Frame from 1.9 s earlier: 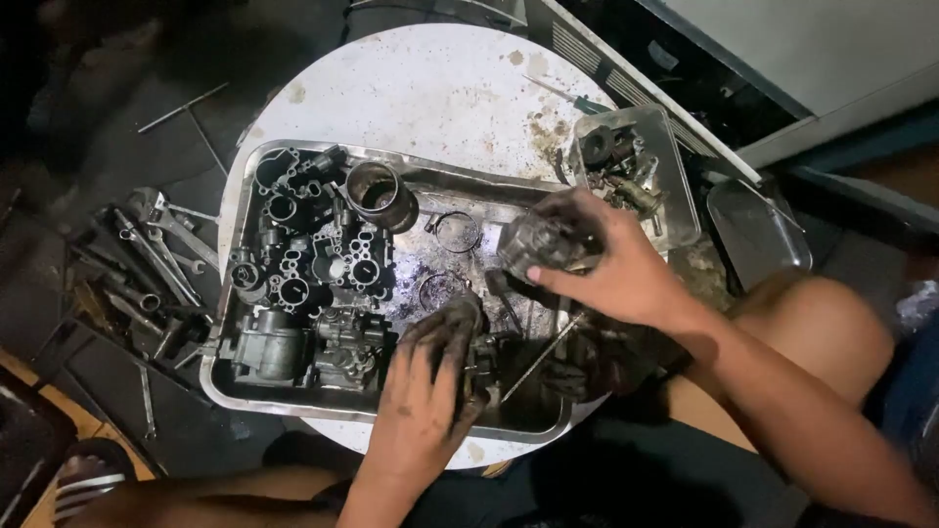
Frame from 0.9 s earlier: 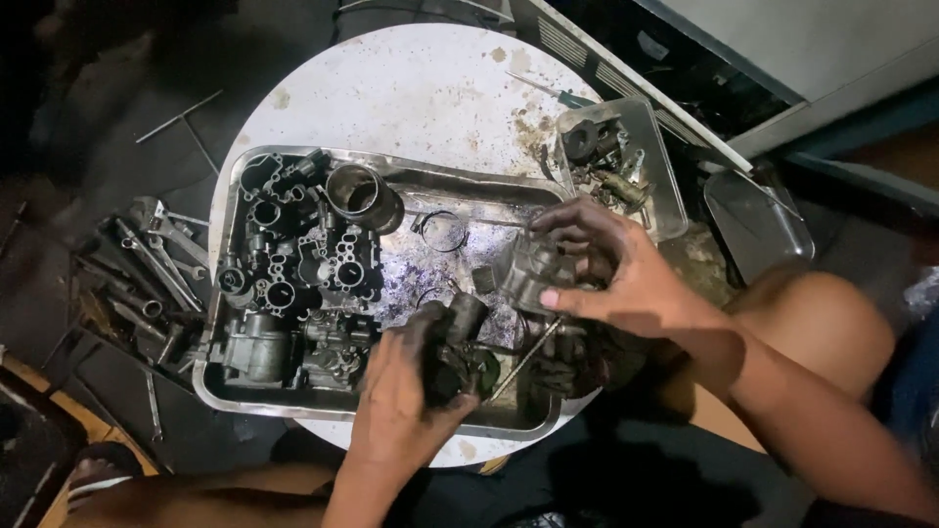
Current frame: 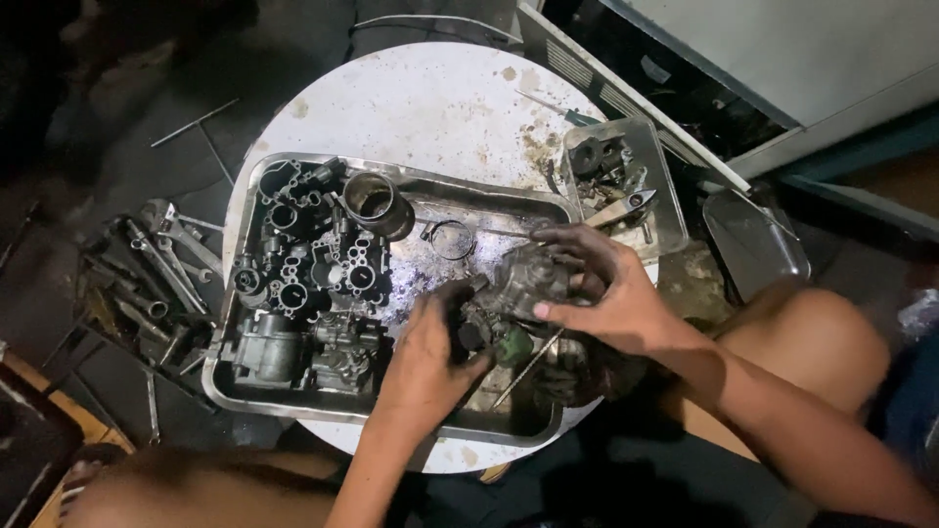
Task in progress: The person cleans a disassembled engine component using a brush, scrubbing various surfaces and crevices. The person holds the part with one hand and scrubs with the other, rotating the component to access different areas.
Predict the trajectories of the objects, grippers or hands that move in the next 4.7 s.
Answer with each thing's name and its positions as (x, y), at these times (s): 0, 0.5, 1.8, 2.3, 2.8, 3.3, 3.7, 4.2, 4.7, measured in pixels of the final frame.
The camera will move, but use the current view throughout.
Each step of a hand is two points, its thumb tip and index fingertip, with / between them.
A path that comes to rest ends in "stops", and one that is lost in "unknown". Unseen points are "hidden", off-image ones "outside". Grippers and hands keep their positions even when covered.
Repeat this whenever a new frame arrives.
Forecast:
grey metal carburetor float bowl: (534, 283) (537, 290) (516, 322) (531, 329) (523, 330) (519, 330) (523, 338) (562, 308) (556, 315)
carburetor body with green cap and hoses: (487, 329) (484, 331) (461, 350) (474, 362) (473, 367) (470, 367) (470, 358) (481, 345) (485, 334)
left hand: (494, 365)/(450, 296) (487, 372)/(464, 312) (477, 371)/(460, 312) (499, 372)/(491, 379) (489, 382)/(489, 372) (501, 374)/(492, 378) (488, 391)/(500, 382) (475, 404)/(474, 358) (486, 399)/(435, 327)
right hand: (533, 321)/(536, 248) (538, 323)/(524, 257) (518, 355)/(522, 289) (514, 365)/(535, 286) (495, 353)/(528, 325) (502, 351)/(536, 333) (506, 379)/(515, 315) (578, 338)/(558, 277) (570, 354)/(544, 277)

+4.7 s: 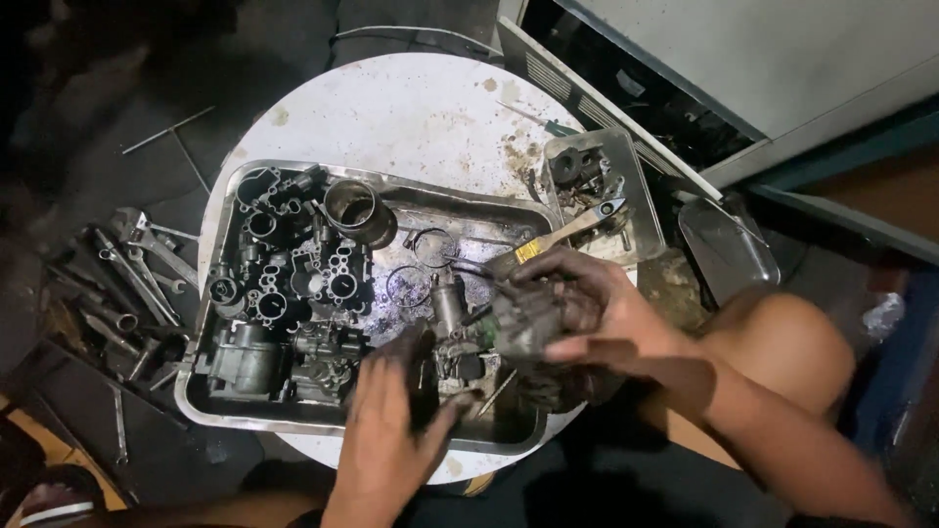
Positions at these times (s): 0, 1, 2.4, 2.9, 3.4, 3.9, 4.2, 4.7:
grey metal carburetor float bowl: (534, 320) (398, 324) (279, 328) (366, 319) (386, 320) (398, 322) (387, 317) (394, 310)
carburetor body with green cap and hoses: (464, 340) (441, 352) stops
wooden paintbrush with black-tipped handle: (558, 236) (558, 226) (316, 191) (494, 230) (461, 342) (470, 338) (481, 304) (495, 286)
left hand: (467, 406)/(414, 334) (420, 369)/(406, 338) (331, 352)/(258, 296) (389, 355)/(341, 299) (398, 356)/(368, 296) (400, 351)/(361, 288) (382, 344)/(301, 305) (389, 338)/(313, 308)
right hand: (548, 358)/(521, 282) (571, 226)/(577, 197) (315, 206)/(310, 189) (533, 226)/(536, 202) (478, 364)/(474, 337) (484, 359)/(479, 352) (597, 325)/(499, 316) (509, 287)/(506, 280)

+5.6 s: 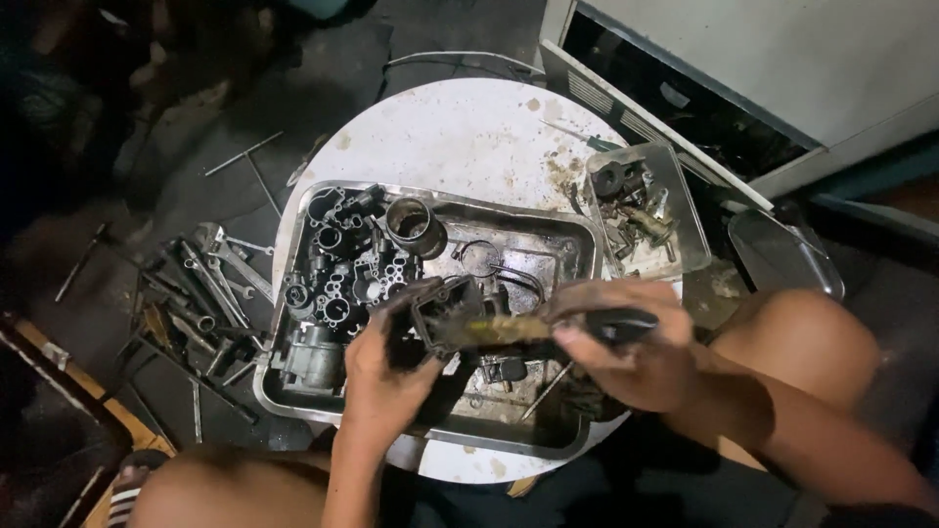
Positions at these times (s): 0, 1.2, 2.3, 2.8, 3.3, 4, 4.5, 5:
grey metal carburetor float bowl: (448, 314) (442, 311) (451, 334) (449, 334) (451, 331) (442, 333) (459, 344) (460, 344)
wooden paintbrush with black-tipped handle: (543, 327) (571, 329) (541, 353) (559, 342) (526, 373) (579, 303) (575, 268) (571, 249)
left hand: (446, 350)/(420, 292) (449, 334)/(423, 287) (448, 366)/(426, 309) (460, 362)/(433, 306) (450, 359)/(432, 309) (457, 370)/(433, 312) (463, 378)/(445, 318) (469, 384)/(449, 318)
right hand: (564, 338)/(561, 322) (604, 337)/(593, 336) (553, 375)/(543, 369) (569, 383)/(560, 344) (551, 412)/(529, 383) (650, 305)/(632, 274) (623, 243)/(606, 243) (611, 239)/(599, 231)

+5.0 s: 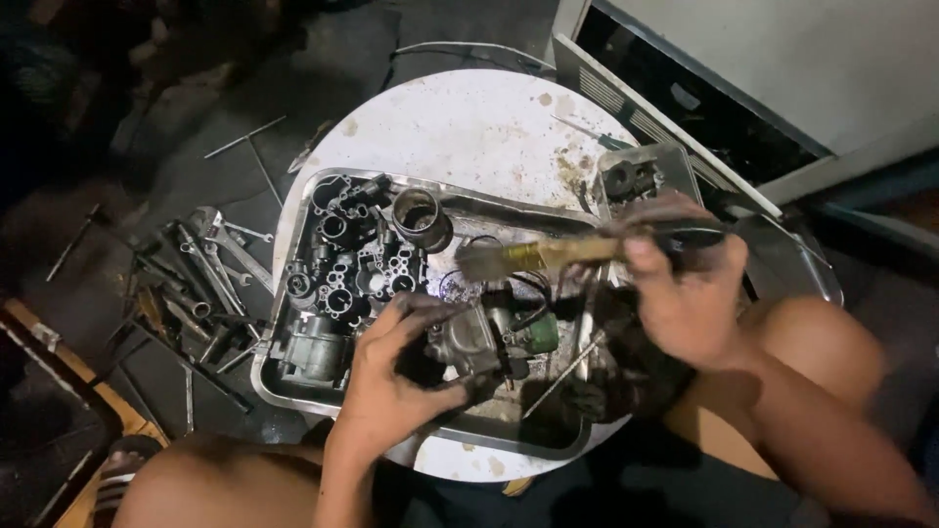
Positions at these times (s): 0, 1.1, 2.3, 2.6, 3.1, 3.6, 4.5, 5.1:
grey metal carburetor float bowl: (469, 342) (472, 324) (455, 304) (458, 299) (456, 299) (452, 302) (469, 322) (473, 339)
wooden paintbrush with black-tipped handle: (590, 249) (602, 261) (606, 264) (594, 290) (567, 297) (584, 325) (581, 250) (584, 257)
left hand: (477, 383)/(460, 315) (475, 360)/(459, 310) (429, 315)/(422, 282) (427, 313)/(430, 280) (431, 316)/(441, 290) (428, 314)/(426, 271) (434, 321)/(403, 310) (427, 324)/(385, 272)
right hand: (634, 240)/(619, 232) (631, 248)/(620, 245) (641, 274)/(631, 262) (625, 280)/(614, 272) (613, 326)/(610, 299) (615, 333)/(618, 346) (601, 233)/(600, 246) (617, 232)/(612, 231)

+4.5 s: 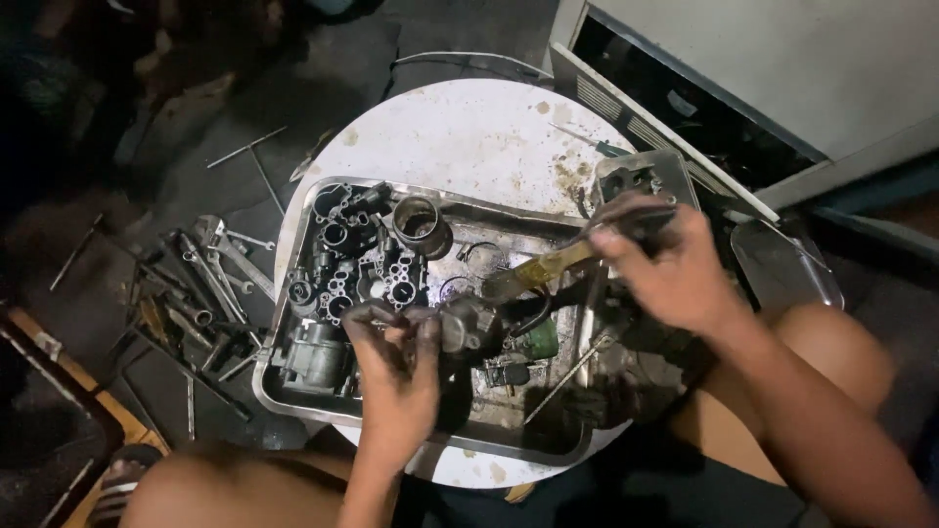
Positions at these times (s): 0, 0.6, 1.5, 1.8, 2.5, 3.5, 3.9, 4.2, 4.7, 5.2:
grey metal carburetor float bowl: (468, 327) (472, 343) (472, 350) (471, 348) (464, 355) (448, 343) (447, 335) (464, 325) (476, 329) (472, 328)
wooden paintbrush with black-tipped handle: (578, 254) (581, 261) (590, 284) (589, 283) (616, 283) (662, 246) (648, 247) (659, 253) (616, 280) (601, 299)
left hand: (433, 327)/(401, 316) (426, 330)/(384, 278) (437, 334)/(407, 287) (435, 331)/(417, 294) (427, 338)/(408, 300) (450, 380)/(359, 351) (443, 368)/(377, 341) (437, 338)/(417, 327) (435, 331)/(408, 287) (434, 330)/(409, 290)
right hand: (597, 237)/(597, 249) (613, 235)/(608, 235) (610, 268)/(600, 273) (606, 268)/(593, 271) (653, 281)/(644, 279) (727, 223)/(729, 213) (696, 224)/(688, 218) (727, 251)/(766, 206) (693, 290)/(675, 266) (653, 327)/(629, 303)

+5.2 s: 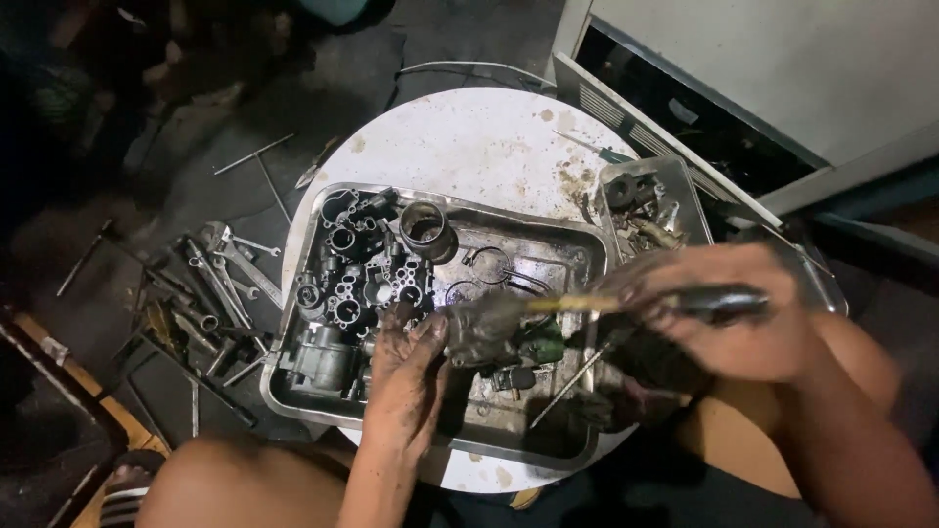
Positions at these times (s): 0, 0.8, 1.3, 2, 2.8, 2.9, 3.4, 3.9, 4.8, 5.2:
grey metal carburetor float bowl: (480, 333) (484, 307) (409, 258) (468, 248) (463, 248) (459, 247) (452, 237) (467, 245) (453, 269) (460, 286)
wooden paintbrush with black-tipped handle: (610, 304) (625, 330) (623, 294) (618, 198) (563, 246) (573, 261) (567, 282) (572, 284) (566, 330) (585, 334)
left hand: (443, 335)/(417, 296) (436, 303)/(408, 282) (375, 261)/(362, 238) (439, 228)/(426, 208) (432, 226)/(422, 201) (430, 227)/(424, 204) (438, 232)/(408, 201) (452, 257)/(407, 226) (438, 297)/(403, 283) (441, 305)/(410, 280)
right hand: (662, 331)/(638, 308) (657, 347)/(646, 336) (649, 290)/(646, 283) (670, 179)/(655, 186) (587, 284)/(570, 254) (593, 283)/(597, 291) (582, 308)/(580, 297) (584, 319)/(582, 282) (601, 358)/(583, 346) (609, 368)/(597, 337)

